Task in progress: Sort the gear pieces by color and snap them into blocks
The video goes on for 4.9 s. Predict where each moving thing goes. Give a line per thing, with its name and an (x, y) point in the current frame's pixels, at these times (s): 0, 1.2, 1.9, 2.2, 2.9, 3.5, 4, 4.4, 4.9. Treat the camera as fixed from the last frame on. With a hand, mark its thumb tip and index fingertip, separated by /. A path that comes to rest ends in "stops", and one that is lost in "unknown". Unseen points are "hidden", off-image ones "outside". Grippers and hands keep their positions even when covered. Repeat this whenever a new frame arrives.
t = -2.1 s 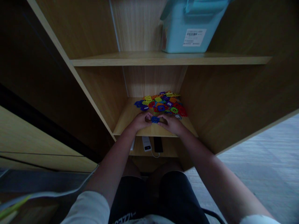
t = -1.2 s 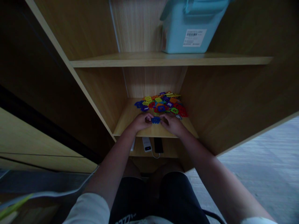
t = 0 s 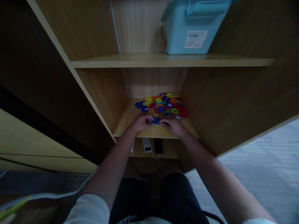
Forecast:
blue gear piece stack: (156, 121) (156, 121) (156, 121) (156, 120) (155, 120) (151, 117) stops
left hand: (151, 124)/(154, 122) (150, 125)/(153, 122) (150, 124)/(153, 120) (152, 124)/(153, 116) (154, 124)/(154, 116) (151, 120)/(150, 114) stops
right hand: (161, 123)/(158, 124) (164, 123)/(160, 125) (164, 122)/(161, 124) (160, 124)/(160, 120) (159, 124)/(159, 118) (162, 119)/(164, 115) (163, 120)/(165, 116) (163, 121)/(164, 117) (161, 122)/(161, 118)

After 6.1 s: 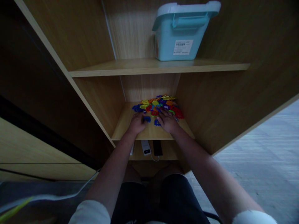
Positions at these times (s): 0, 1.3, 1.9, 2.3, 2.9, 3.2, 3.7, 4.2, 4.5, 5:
left hand: (145, 121)/(147, 116) (151, 124)/(153, 116) (151, 125)/(154, 117) (148, 122)/(150, 116) (147, 122)/(150, 117) (147, 122)/(150, 117) (151, 125)/(150, 126) stops
right hand: (158, 118)/(157, 114) (157, 124)/(155, 117) (157, 124)/(156, 120) (160, 125)/(161, 118) (161, 125)/(161, 120) (161, 126)/(160, 119) (160, 125)/(159, 120) (164, 121)/(162, 122) stops

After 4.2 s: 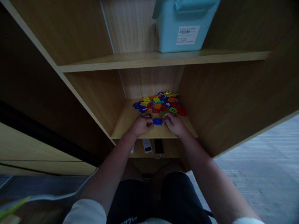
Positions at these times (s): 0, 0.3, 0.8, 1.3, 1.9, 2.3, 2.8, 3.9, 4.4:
blue gear piece stack: hidden hidden hidden (148, 117) (148, 117) (148, 117) (148, 117) (122, 120) (121, 121)
left hand: (152, 125)/(152, 126) (152, 125)/(152, 126) (152, 125)/(152, 126) (144, 115)/(144, 114) (140, 114)/(141, 112) (139, 115)/(141, 114) (138, 115)/(140, 116) (156, 204)/(156, 197) (151, 208)/(150, 199)
right hand: (165, 118)/(163, 120) (165, 119)/(163, 120) (165, 119)/(163, 120) (165, 118)/(164, 119) (162, 121)/(161, 121) (160, 122)/(160, 122) (148, 121)/(145, 117) (123, 124)/(121, 118) (120, 125)/(120, 117)

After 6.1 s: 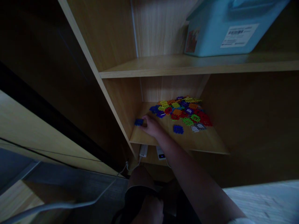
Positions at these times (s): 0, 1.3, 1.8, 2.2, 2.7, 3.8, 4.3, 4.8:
blue gear piece stack: (139, 122) (151, 127) (158, 129) (158, 129) (158, 129) (160, 130) (160, 130) (163, 128)
dark blue gear piece: (178, 129) (178, 129) (178, 129) (178, 130) hidden (197, 128) stops
right hand: (140, 126)/(142, 119) (152, 131)/(152, 123) (161, 133)/(161, 126) (176, 131)/(174, 127) (166, 130)/(165, 126) (161, 134)/(160, 126) (161, 134)/(160, 126) (163, 133)/(163, 125)

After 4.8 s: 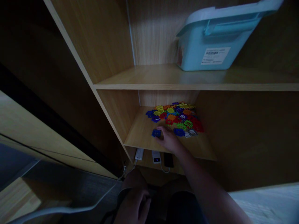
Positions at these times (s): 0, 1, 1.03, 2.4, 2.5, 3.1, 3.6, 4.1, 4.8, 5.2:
dark blue gear piece: hidden hidden hidden (146, 122) (144, 120) (152, 128) (152, 129) (149, 123) stops
right hand: (157, 137)/(156, 130) (161, 136)/(161, 129) (161, 137)/(161, 129) (161, 136)/(161, 130) (161, 136)/(161, 129) (161, 135)/(162, 131) (162, 135)/(163, 132) (164, 137)/(166, 131) stops

